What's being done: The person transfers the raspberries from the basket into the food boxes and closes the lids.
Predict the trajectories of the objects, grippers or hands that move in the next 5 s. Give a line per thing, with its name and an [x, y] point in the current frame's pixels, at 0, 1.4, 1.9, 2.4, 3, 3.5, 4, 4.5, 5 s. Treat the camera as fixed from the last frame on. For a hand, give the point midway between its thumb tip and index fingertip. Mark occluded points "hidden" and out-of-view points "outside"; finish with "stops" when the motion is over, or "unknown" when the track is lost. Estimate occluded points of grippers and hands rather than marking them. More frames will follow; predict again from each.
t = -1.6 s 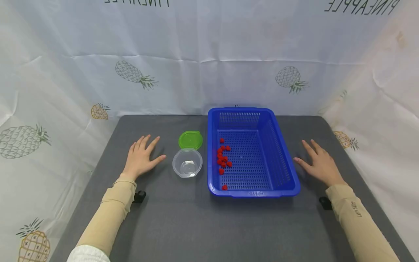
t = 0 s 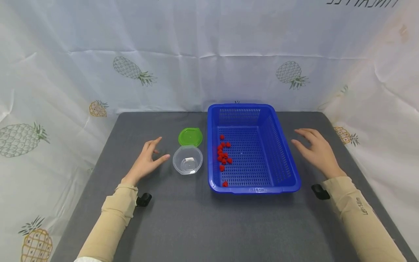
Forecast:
left hand: [163, 147] [178, 157] [182, 160] [184, 161] [182, 160] [181, 160] unknown
right hand: [297, 136] [254, 123] [243, 127] [235, 134] [230, 150] [231, 159] stops

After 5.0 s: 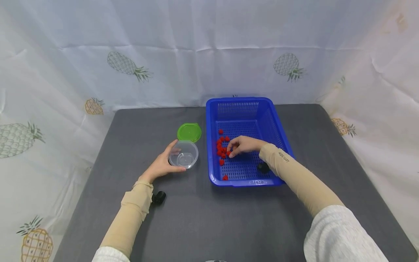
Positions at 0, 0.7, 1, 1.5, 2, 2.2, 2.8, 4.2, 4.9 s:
red raspberry: [228, 154] [227, 145] [228, 141] [225, 136] [217, 133] [213, 132] [198, 125] [167, 122] [162, 135]
right hand: [230, 156] [229, 147] [230, 143] [227, 138] [218, 134] [215, 133] [199, 125] [167, 123] [162, 136]

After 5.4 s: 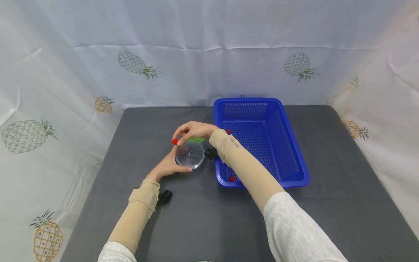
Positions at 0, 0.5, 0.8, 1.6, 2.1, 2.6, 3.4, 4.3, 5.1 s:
red raspberry: [175, 142] [178, 151] [180, 152] [183, 156] [192, 163] stops
right hand: [174, 143] [176, 151] [179, 153] [183, 158] [184, 160] [183, 158] [175, 148] [188, 131] [210, 126]

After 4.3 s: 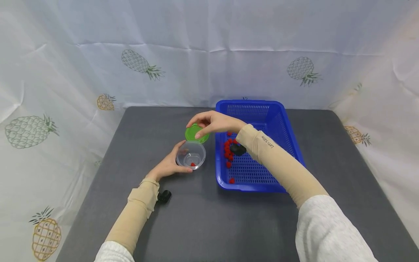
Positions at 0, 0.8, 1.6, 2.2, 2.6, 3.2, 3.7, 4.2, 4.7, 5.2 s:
right hand: [190, 132] [213, 127] [232, 125] [233, 130] [235, 136] [236, 139] [236, 142] [236, 141] [236, 141] [234, 138]

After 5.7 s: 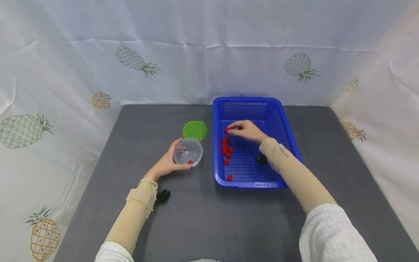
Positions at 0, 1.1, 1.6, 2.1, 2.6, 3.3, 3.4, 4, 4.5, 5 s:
red raspberry: [227, 130] [221, 120] [214, 120] [201, 122] [186, 129] [179, 140] [178, 142] [181, 148] [181, 150] [181, 152]
right hand: [228, 131] [224, 121] [216, 120] [201, 123] [186, 129] [178, 142] [178, 144] [179, 150] [179, 151] [180, 154]

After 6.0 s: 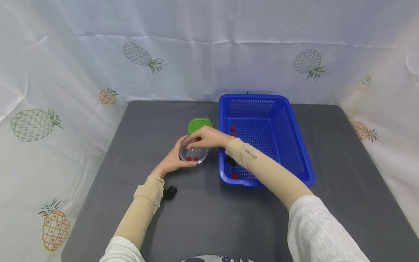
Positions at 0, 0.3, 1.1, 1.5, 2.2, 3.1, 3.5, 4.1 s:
right hand: [186, 148] [187, 146] [206, 132] [221, 127] [231, 127] [233, 136] stops

